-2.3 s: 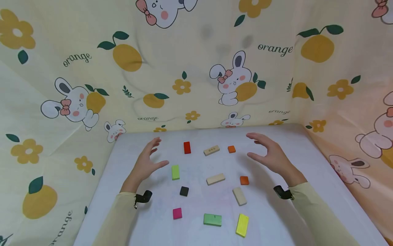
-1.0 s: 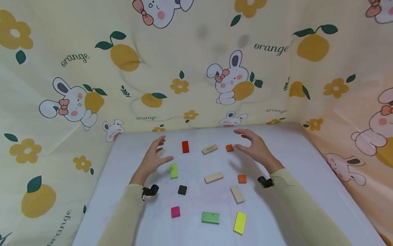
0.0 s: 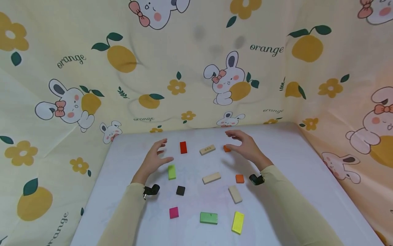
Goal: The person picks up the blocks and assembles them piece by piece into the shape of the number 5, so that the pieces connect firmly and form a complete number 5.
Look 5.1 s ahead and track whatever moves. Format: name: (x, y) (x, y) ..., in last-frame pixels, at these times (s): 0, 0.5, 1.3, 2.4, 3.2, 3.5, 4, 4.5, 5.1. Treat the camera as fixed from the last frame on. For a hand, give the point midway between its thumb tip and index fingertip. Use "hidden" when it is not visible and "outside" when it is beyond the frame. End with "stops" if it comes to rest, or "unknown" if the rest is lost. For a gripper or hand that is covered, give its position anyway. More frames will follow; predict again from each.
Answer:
left hand: (174, 148) (177, 148) (180, 147) (186, 145) (187, 146) (187, 147) (187, 146) (187, 147) (194, 148)
right hand: (229, 139) (226, 140) (222, 142) (218, 144) stops

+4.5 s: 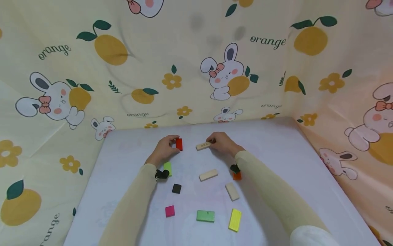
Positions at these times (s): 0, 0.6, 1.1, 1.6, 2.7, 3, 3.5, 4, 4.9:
red rectangular block: (179, 144) (185, 146) (189, 145) (191, 145) hidden hidden hidden hidden hidden
left hand: (183, 144) (190, 145) (195, 144) (196, 145) (202, 145) stops
right hand: (212, 145) (212, 142) (211, 140) (210, 141) (209, 141) (209, 141) (218, 134) (227, 143) (225, 143)

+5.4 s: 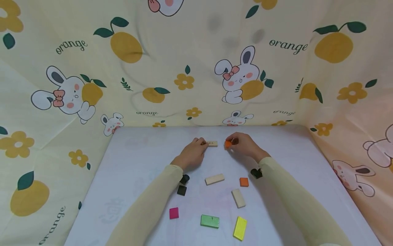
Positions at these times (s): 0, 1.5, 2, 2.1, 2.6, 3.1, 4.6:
small orange square block: (228, 144) (220, 144) stops
left hand: (210, 148) (210, 149) (210, 149) (210, 149) (210, 150) (210, 150) (193, 137)
right hand: (231, 144) (224, 144) (223, 144) (222, 144) (222, 144) (222, 145) (227, 139)

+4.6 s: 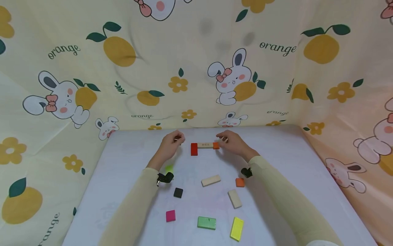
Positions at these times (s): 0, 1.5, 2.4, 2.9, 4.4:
lime green rectangular block: (170, 170) (170, 170) (170, 172) (177, 168) (193, 160)
left hand: (188, 139) (176, 173) (176, 172) (183, 167) (200, 160)
right hand: (222, 140) (204, 149) stops

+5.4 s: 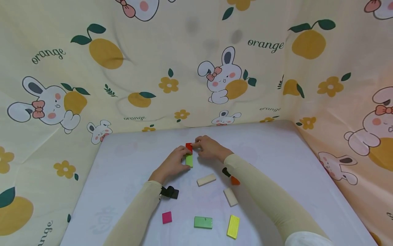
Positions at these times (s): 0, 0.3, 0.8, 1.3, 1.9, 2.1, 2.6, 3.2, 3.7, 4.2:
plain wooden block: (206, 180) (206, 180) (206, 180) (206, 180) (206, 180) (206, 180) (206, 180) (206, 180) (205, 180) (205, 171)
right hand: (199, 148) (198, 149) (199, 148) (199, 149) (208, 154) (209, 163) (210, 177) (210, 178) (210, 178) (212, 170)

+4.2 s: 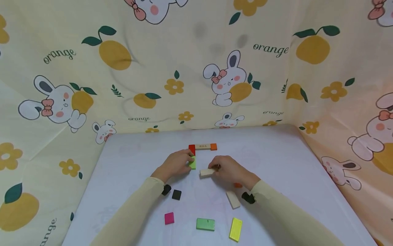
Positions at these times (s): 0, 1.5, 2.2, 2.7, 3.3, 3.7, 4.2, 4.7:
plain wooden block: (208, 172) (203, 165) stops
left hand: (196, 165) (195, 164) (195, 164) (196, 164) (197, 152) (200, 163) (205, 171) (206, 172)
right hand: (215, 171) (209, 164) (209, 165) (208, 166) (210, 166) stops

